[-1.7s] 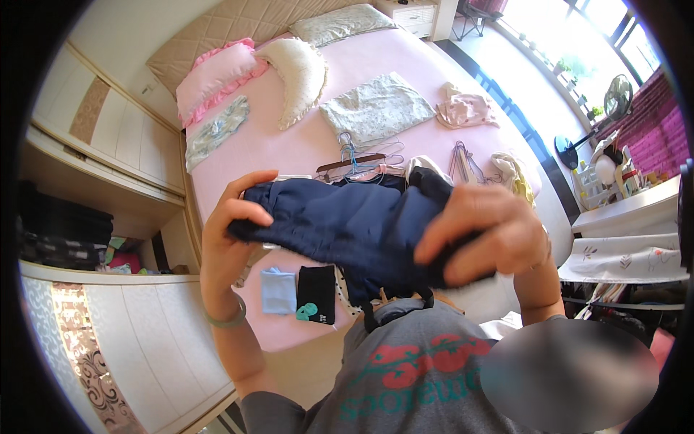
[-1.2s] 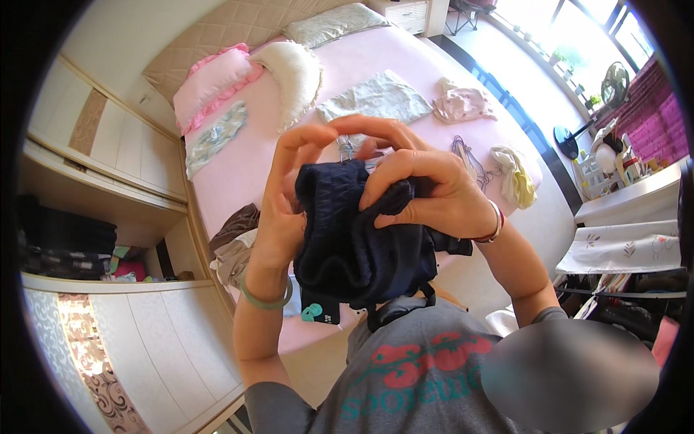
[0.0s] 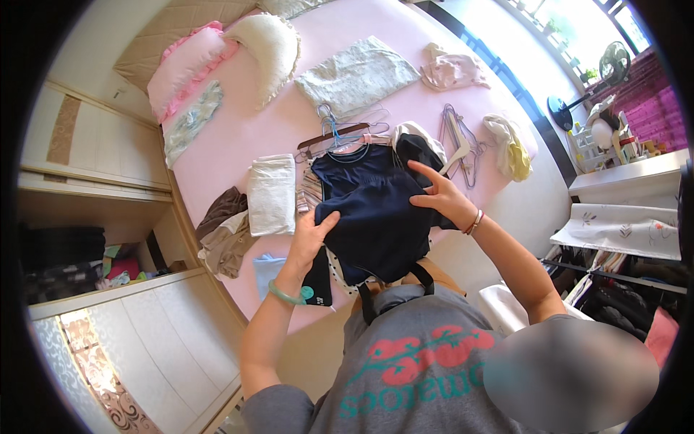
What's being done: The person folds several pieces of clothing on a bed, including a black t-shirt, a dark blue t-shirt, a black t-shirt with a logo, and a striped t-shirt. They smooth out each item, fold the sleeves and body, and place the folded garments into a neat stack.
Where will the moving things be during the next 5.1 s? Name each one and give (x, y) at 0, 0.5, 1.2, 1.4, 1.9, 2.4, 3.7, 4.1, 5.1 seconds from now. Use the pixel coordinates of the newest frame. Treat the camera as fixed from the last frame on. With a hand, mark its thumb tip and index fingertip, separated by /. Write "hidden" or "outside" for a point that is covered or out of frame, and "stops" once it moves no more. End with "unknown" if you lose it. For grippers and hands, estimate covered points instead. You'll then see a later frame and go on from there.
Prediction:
navy shorts: (374, 222) (365, 217) (365, 205) (383, 237) (378, 227) (377, 229) (275, 299) (263, 316) (265, 313)
left hand: (341, 214)/(337, 205) (324, 221)/(328, 214) (328, 221)/(335, 215) (356, 254)/(361, 250) (358, 243)/(349, 234) (349, 232)/(338, 242) (288, 331)/(288, 331) (297, 333)/(301, 337) (272, 301)/(274, 295)
right hand: (412, 196)/(408, 167) (410, 222)/(396, 202) (399, 201)/(389, 185) (413, 237)/(400, 220) (394, 204)/(397, 197) (391, 211)/(409, 204) (269, 285)/(266, 269) (252, 305)/(240, 304) (266, 267)/(267, 270)

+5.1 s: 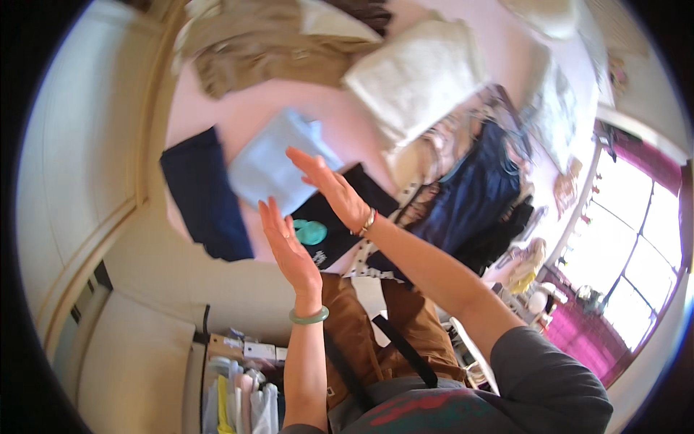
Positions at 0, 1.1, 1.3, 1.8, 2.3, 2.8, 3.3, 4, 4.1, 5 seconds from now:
navy sleeveless shirt with logo: (464, 201) (429, 221) (430, 221) (422, 226) (414, 228) (431, 214) (387, 205) (387, 208) (392, 207) (415, 264)
pale blue wire hanger: hidden (521, 164) (521, 182) (525, 206) (555, 214) (535, 237) stops
left hand: (269, 230)/(265, 203) (506, 160)/(510, 143) (507, 170)/(511, 158) (487, 160)/(490, 155) (502, 198)/(497, 188) (497, 189)/(496, 175) (438, 267)/(440, 262) (409, 267)/(410, 264) (413, 264)/(413, 261) (490, 380)/(488, 358)
right hand: (319, 162)/(294, 153) (514, 168)/(508, 174) (522, 186)/(516, 189) (521, 212)/(519, 213) (551, 224)/(547, 217) (535, 247)/(530, 242) (514, 255)/(508, 255) (413, 272)/(409, 272) (413, 278)/(412, 273) (488, 255)/(478, 242)

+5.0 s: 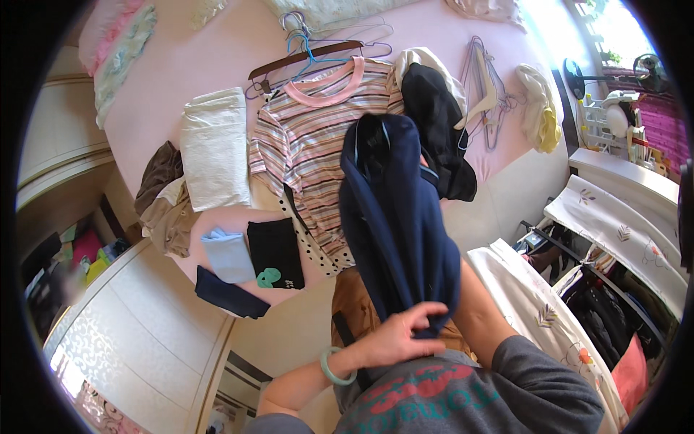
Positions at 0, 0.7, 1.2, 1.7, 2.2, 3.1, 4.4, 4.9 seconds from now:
navy sleeveless shirt with logo: (396, 222) (354, 229) (383, 219) (340, 226) (308, 263) (319, 282) (315, 421) outside
left hand: (439, 343)/(443, 309) (254, 171)/(249, 169) (332, 251)/(360, 255) (300, 242)/(298, 224) (282, 340)/(292, 318) (192, 293)/(177, 255) (86, 389)/(61, 311) unknown
right hand: (420, 169)/(401, 167) (417, 262)/(389, 245) (428, 226)/(380, 213) (385, 259)/(371, 265) (321, 242)/(331, 197) (489, 255)/(495, 185) (645, 344)/(641, 245) unknown

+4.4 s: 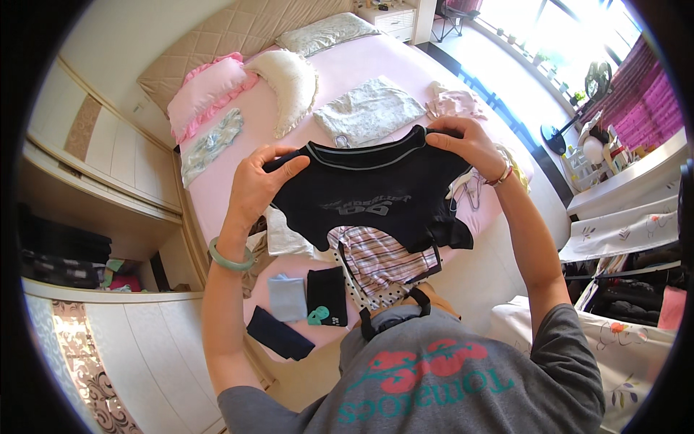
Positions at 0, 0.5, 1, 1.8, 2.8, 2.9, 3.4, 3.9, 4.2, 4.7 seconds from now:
navy sleeveless shirt with logo: (367, 195) (368, 191) (367, 187) (359, 161) (352, 254) (348, 252) (370, 193) (380, 190) (392, 206) (377, 245)
left hand: (304, 162)/(294, 158) (304, 162)/(292, 156) (294, 175)/(295, 167) (272, 138)/(278, 129) (361, 210)/(354, 158) (362, 203)/(350, 150) (359, 231)/(339, 183) (364, 206)/(360, 189) (345, 186)/(351, 183) (332, 236)/(337, 238)
right hand: (428, 138)/(427, 135) (429, 127)/(433, 116) (423, 143)/(429, 129) (430, 105)/(434, 99) (347, 229)/(348, 202) (345, 225)/(342, 191) (380, 179)/(396, 161) (400, 176)/(416, 166) (425, 146)/(399, 163) (400, 224)/(395, 223)

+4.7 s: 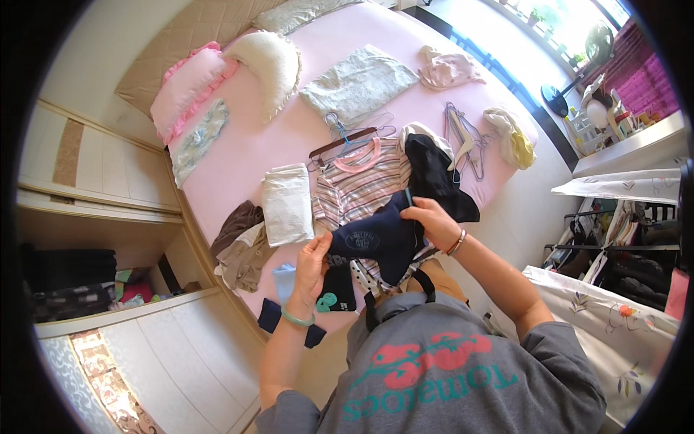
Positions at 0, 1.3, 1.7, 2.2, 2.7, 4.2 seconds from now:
navy sleeveless shirt with logo: (377, 237) (354, 186) (348, 170) (378, 223) (371, 210) (382, 224)
left hand: (328, 231)/(334, 232) (312, 184)/(311, 181) (327, 206)/(325, 201) (386, 274)/(387, 272) (360, 240)/(353, 241) (379, 275)/(367, 267)
right hand: (401, 212)/(395, 211) (387, 176)/(373, 164) (389, 185)/(374, 164) (426, 251)/(418, 243) (393, 217)/(391, 198) (427, 232)/(429, 229)

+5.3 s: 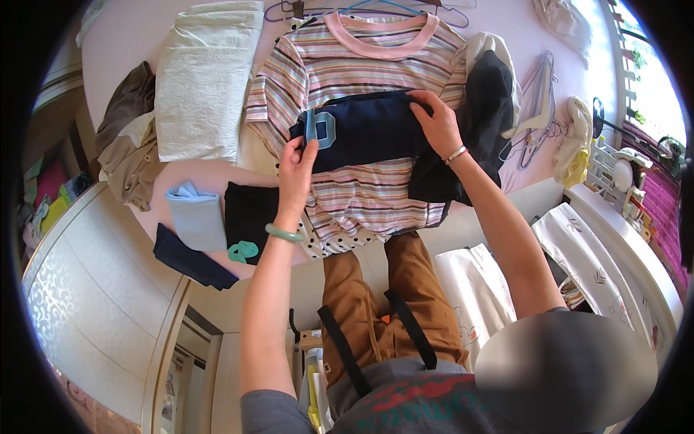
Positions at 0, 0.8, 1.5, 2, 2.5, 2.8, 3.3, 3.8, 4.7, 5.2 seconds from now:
navy sleeveless shirt with logo: (363, 130) (358, 126) (360, 124) (330, 205) (209, 264) (186, 268) (188, 256) stops
pink striped t-shirt: (363, 179) (363, 179) (363, 179) (363, 179) (363, 179) (363, 179) (363, 179) (363, 179) (368, 126) (384, 140)
bright blue hanger: (377, 5) (377, 5) (377, 5) (377, 5) hidden hidden hidden hidden (378, 0) (406, 65)
left hand: (309, 142)/(309, 144) (291, 140)/(295, 144) (320, 157)/(314, 157) (287, 207)/(304, 191) (215, 292)/(220, 276) (214, 298)/(220, 294) (215, 254)/(196, 263) (230, 261)/(206, 272) (336, 131)/(330, 116) (361, 71)/(354, 55)
right hand: (413, 104)/(413, 94) (417, 106)/(430, 101) (402, 119)/(398, 115) (356, 201)/(346, 170) (204, 264)/(204, 241) (166, 251)/(158, 241) (193, 267)/(177, 262) (188, 262)/(172, 257) (375, 9)/outside (402, 65)/(400, 40)

